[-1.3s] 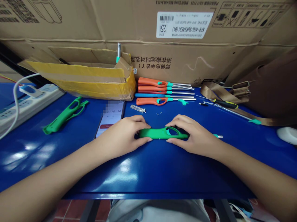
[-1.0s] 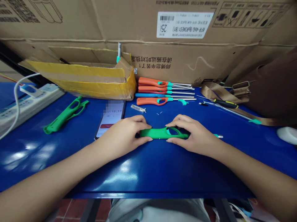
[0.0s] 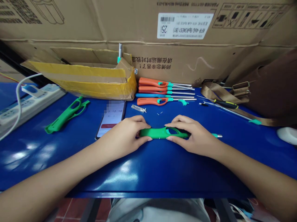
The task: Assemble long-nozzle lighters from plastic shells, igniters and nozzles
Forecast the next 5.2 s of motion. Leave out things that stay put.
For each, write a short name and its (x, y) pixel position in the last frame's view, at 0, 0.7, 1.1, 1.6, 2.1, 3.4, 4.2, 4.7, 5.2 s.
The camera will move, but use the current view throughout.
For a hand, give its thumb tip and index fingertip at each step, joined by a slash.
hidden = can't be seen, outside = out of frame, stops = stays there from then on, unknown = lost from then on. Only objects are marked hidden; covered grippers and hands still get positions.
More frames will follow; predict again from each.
green long-nozzle lighter: (163, 133) (163, 132) (163, 132) (163, 133) (163, 133) (167, 140) (168, 130) (168, 130) (167, 133)
left hand: (150, 137)/(153, 132) (147, 137)/(152, 130) (153, 137)/(152, 132) (151, 139)/(152, 132) (146, 137)/(151, 130) (163, 147)/(160, 144) (159, 137)/(153, 135) (158, 137)/(151, 134) (166, 137)/(163, 141)
right hand: (169, 137)/(164, 128) (168, 137)/(163, 126) (168, 137)/(164, 127) (167, 138)/(164, 129) (171, 138)/(164, 127) (169, 143)/(165, 138) (176, 134)/(172, 127) (176, 133)/(173, 128) (174, 139)/(165, 129)

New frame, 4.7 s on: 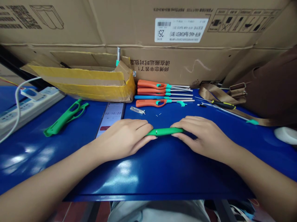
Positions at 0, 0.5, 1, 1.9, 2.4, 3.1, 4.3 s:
green long-nozzle lighter: (166, 131) (166, 135) (165, 143) (162, 131) (153, 119) (159, 133) (168, 118)
left hand: (156, 138)/(150, 136) (164, 139)/(162, 143) (161, 151)/(159, 146) (153, 137)/(152, 132) (140, 124)/(139, 122) (155, 137)/(146, 146) (159, 122)/(159, 118)
right hand: (175, 134)/(171, 130) (172, 140)/(164, 131) (170, 145)/(163, 142) (174, 135)/(172, 127) (185, 119)/(182, 116) (176, 134)/(174, 132) (183, 119)/(181, 116)

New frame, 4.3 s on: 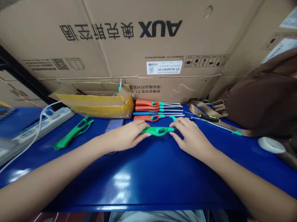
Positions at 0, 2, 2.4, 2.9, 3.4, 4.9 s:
green long-nozzle lighter: (159, 131) (155, 113) stops
green plastic shell half: (73, 133) hidden (145, 148) (154, 142) (154, 142) (156, 136)
green plastic shell half: (76, 135) hidden (147, 152) (157, 147) (155, 147) (156, 149)
right hand: (172, 131)/(171, 129) (170, 136)/(167, 125) (159, 155)/(153, 136) (166, 150)/(162, 138) (169, 147)/(166, 147) (168, 138)/(163, 137)

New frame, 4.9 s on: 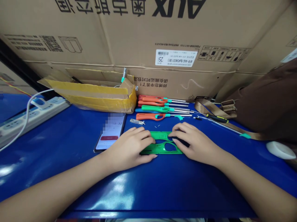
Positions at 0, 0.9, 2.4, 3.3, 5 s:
black and yellow screwdriver: (217, 118) (217, 118) (217, 118) (217, 118) (211, 119)
small clear igniter part: (137, 122) (139, 124) (156, 143) (142, 126) (137, 126)
small teal plastic trigger: (180, 117) (184, 127) (192, 123) stops
left hand: (155, 155)/(154, 145) (134, 127)/(136, 124) (153, 146)/(156, 145) (137, 128)/(140, 127) (152, 114)/(154, 108)
right hand: (175, 138)/(169, 136) (184, 128)/(180, 125) (169, 147)/(166, 145) (194, 124)/(192, 117) (209, 119)/(208, 117)

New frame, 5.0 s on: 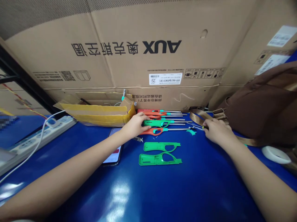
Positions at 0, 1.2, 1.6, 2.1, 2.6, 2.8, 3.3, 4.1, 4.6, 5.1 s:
green long-nozzle lighter: (160, 123) (178, 179) (172, 167) (170, 162) (166, 161) (166, 161) (166, 161) (166, 161) (166, 161) (168, 164)
black and yellow screwdriver: (205, 128) (176, 135) (174, 140) (179, 137) (177, 140) (177, 140) (177, 141) (176, 136) (180, 136) (173, 150)
left hand: (150, 127)/(151, 121) (159, 186)/(164, 173) (158, 177)/(160, 166) (158, 171)/(158, 159) (152, 154)/(154, 153) (151, 154)/(153, 155) (152, 156)/(154, 157) (153, 152)/(154, 155) (158, 169)/(156, 148) (156, 174)/(158, 163)
right hand: (204, 128)/(203, 126) (178, 134)/(175, 132) (174, 141)/(173, 139) (178, 135)/(180, 133) (179, 137)/(180, 134) (178, 138)/(179, 134) (178, 139)/(179, 134) (181, 135)/(178, 131) (185, 132)/(181, 132) (177, 154)/(173, 148)

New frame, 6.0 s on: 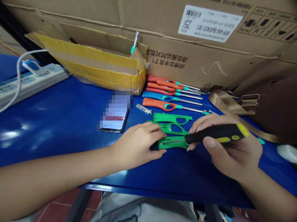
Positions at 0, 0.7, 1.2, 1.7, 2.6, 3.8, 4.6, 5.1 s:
black and yellow screwdriver: (213, 134) (191, 123) (196, 125) (198, 134) (198, 139) (202, 137) (199, 136) (199, 140)
right hand: (197, 139)/(200, 132) (183, 133)/(188, 103) (188, 133)/(200, 101) (201, 145)/(196, 110) (188, 145)/(189, 122) (199, 153)/(196, 111) (189, 143)/(192, 120) (200, 144)/(185, 123)

